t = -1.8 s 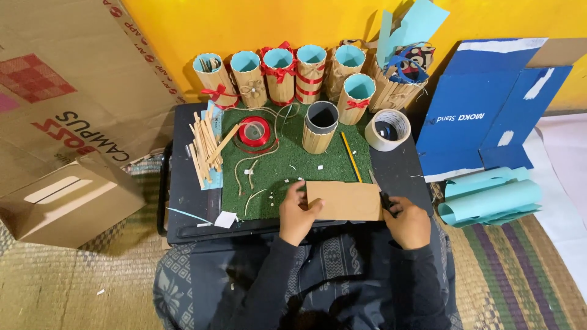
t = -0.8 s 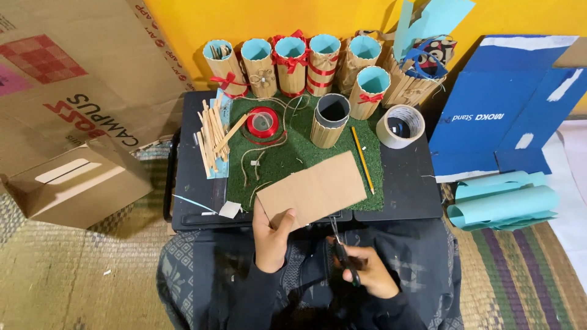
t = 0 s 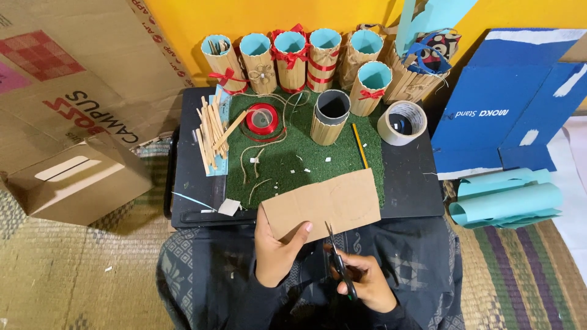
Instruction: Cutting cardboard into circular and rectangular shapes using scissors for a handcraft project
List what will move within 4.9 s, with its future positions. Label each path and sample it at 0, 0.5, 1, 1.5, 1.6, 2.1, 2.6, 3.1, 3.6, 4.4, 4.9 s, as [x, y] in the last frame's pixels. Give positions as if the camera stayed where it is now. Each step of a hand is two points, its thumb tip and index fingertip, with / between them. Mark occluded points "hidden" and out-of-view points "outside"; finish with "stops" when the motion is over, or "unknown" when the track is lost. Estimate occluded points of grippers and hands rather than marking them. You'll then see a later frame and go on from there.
black-handled scissors: [338, 261] [337, 264] [337, 262] [335, 261] [334, 261] [337, 259] [346, 260] [347, 247] [331, 215] [331, 212] [340, 228]
cardboard piece with traced circle: [321, 206] [321, 208] [323, 214] [324, 220] [325, 220] [328, 224] [343, 235] [342, 230] [330, 204] [349, 200] [351, 205]
small plain cardboard square: hidden hidden hidden hidden hidden hidden hidden hidden hidden [284, 192] [280, 177]
left hand: [307, 228]/[287, 202] [308, 229]/[289, 203] [309, 234]/[294, 206] [307, 238]/[294, 210] [308, 239]/[294, 212] [312, 246]/[299, 213] [318, 252]/[306, 216] [320, 244]/[305, 209] [315, 220]/[296, 193] [297, 203]/[274, 183] [310, 183]/[300, 164]
right hand: [334, 289]/[325, 250] [329, 288]/[328, 255] [328, 286]/[326, 253] [324, 281]/[323, 255] [324, 282]/[326, 251] [329, 280]/[333, 257] [331, 279]/[336, 261] [342, 263]/[344, 230] [318, 222]/[333, 206] [320, 221]/[323, 220] [333, 244]/[329, 234]

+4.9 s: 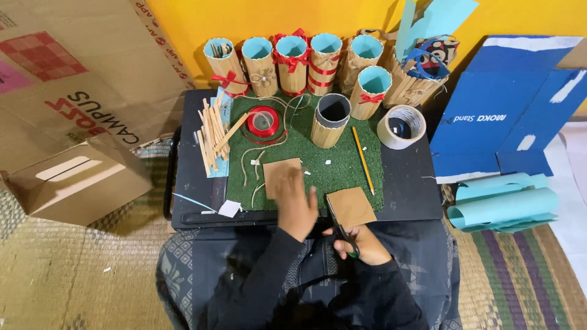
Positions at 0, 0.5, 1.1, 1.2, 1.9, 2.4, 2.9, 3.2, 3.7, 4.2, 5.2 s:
black-handled scissors: [340, 230] [352, 236] [373, 247] [363, 238] [333, 261] [346, 252] [338, 261] [334, 267] [336, 268] [334, 270] [342, 274]
cardboard piece with traced circle: [351, 207] [359, 210] [356, 214] [334, 203] [320, 207] [311, 203] [305, 211] [299, 206] [311, 207] [321, 215] [320, 223]
left hand: [311, 185]/[301, 167] [345, 209]/[341, 198] [351, 230]/[345, 193] [330, 216]/[322, 192] [314, 221]/[309, 207] [299, 217]/[304, 205] [313, 227]/[308, 214] [300, 221]/[305, 219] [307, 229]/[313, 234] [322, 237]/[321, 239] [329, 248]/[326, 251]
right hand: [334, 246]/[329, 236] [348, 256]/[343, 229] [385, 275]/[359, 230] [372, 262]/[349, 238] [320, 282]/[314, 247] [330, 272]/[330, 239] [322, 285]/[323, 242] [319, 292]/[318, 245] [320, 294]/[319, 249] [321, 296]/[319, 254] [327, 297]/[333, 290]

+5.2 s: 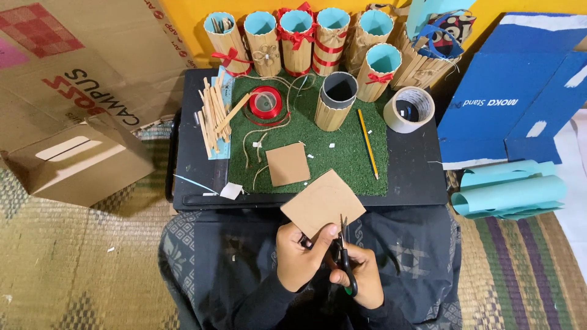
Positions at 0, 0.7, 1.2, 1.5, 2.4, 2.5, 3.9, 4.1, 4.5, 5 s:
black-handled scissors: [344, 256] [342, 262] [345, 263] [344, 261] [351, 264] [350, 266] [352, 277] stops
cardboard piece with traced circle: [323, 204] [320, 211] [322, 213] [323, 212] [320, 227] [319, 230] [320, 244] [322, 247] [319, 250] [318, 255]
left hand: [331, 230]/[329, 233] [328, 237]/[325, 242] [332, 239]/[331, 242] [331, 238]/[331, 243] [311, 235]/[301, 242] [311, 238]/[303, 244] [313, 252]/[312, 249] [314, 257]/[313, 254] [313, 260]/[305, 262] [311, 265]/[305, 265]
right hand: [328, 278]/[334, 270] [328, 290]/[333, 273] [332, 290]/[329, 270] [329, 285]/[324, 262] [343, 285]/[327, 268] [343, 287]/[338, 282] [343, 302]/[324, 275] [348, 303]/[324, 276] [345, 308]/[326, 282] [343, 310]/[327, 285]

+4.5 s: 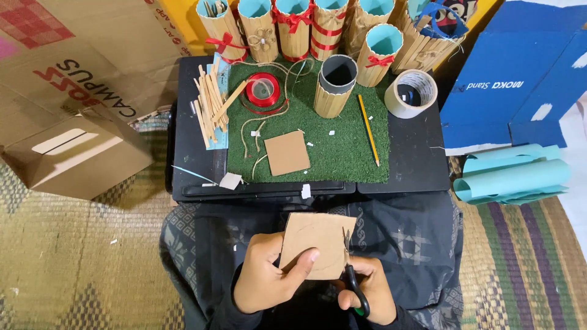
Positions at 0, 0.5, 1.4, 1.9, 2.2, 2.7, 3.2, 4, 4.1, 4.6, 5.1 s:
black-handled scissors: [350, 274] [351, 275] [352, 274] [351, 273] [352, 273] [352, 271] [357, 271] [356, 267] [356, 267] [354, 260] [355, 205]
cardboard piece with traced circle: [317, 246] [316, 250] [314, 254] [312, 258] [307, 259] [302, 259] [302, 264] [302, 260] [302, 260] [300, 257] [321, 174]
left hand: [311, 256]/[303, 258] [309, 260]/[303, 261] [307, 264]/[297, 267] [303, 268]/[301, 265] [300, 267]/[287, 270] [297, 267]/[272, 271] [295, 273]/[281, 272] [292, 269]/[269, 265] [291, 269]/[267, 262] [292, 262]/[272, 254] [254, 157]/[270, 154]
right hand: [344, 303]/[325, 276] [342, 305]/[327, 279] [333, 307]/[332, 275] [341, 312]/[332, 272] [338, 312]/[335, 269] [346, 316]/[361, 267] [354, 316]/[365, 274] [352, 314]/[363, 272] [351, 314]/[361, 274] [352, 304]/[356, 265] [338, 226]/[356, 215]

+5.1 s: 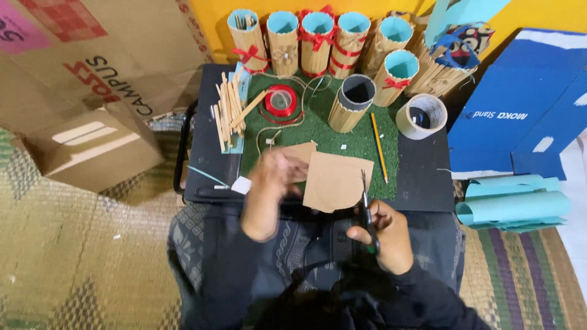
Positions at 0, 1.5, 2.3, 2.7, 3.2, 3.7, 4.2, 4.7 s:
black-handled scissors: [367, 215] [358, 236] [360, 239] [364, 241] [365, 241] [373, 251] [374, 228] [357, 242]
cardboard piece with traced circle: [337, 182] [323, 198] [321, 207] [321, 210] [321, 215] [328, 225] [353, 193] [337, 206]
left hand: [280, 158]/[293, 157] [343, 219]/[335, 198] [339, 231]/[335, 211] [338, 238]/[338, 218] [336, 240]/[334, 226] [333, 254]/[339, 233] [331, 200]/[338, 202] [348, 217]/[347, 213]
right hand: [349, 234]/[368, 224] [342, 260]/[358, 242] [345, 270]/[359, 245] [353, 272]/[366, 246] [351, 268]/[372, 246] [364, 283]/[376, 254] [357, 247]/[374, 238] [338, 263]/[356, 244]

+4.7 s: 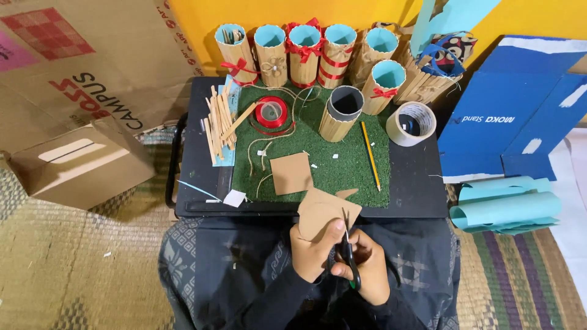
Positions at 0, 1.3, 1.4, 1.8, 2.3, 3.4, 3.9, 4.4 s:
black-handled scissors: [349, 250] [363, 257] [363, 256] [362, 254] [365, 258] [371, 256] [378, 256] [378, 241]
cardboard piece with traced circle: [327, 215] [327, 228] [326, 227] [322, 230] [324, 237] [335, 239] [340, 244] [338, 231]
left hand: [338, 226]/[338, 222] [341, 247]/[343, 242] [340, 248]/[341, 245] [337, 251]/[338, 244] [333, 260]/[335, 252] [333, 263]/[342, 209] [338, 267]/[324, 246] [330, 253]/[327, 245]
right hand: [331, 273]/[348, 253] [349, 287]/[362, 261] [347, 284]/[362, 261] [349, 283]/[368, 260] [353, 288]/[373, 265] [364, 286]/[375, 259] [372, 287]/[387, 261] [373, 270]/[380, 248]

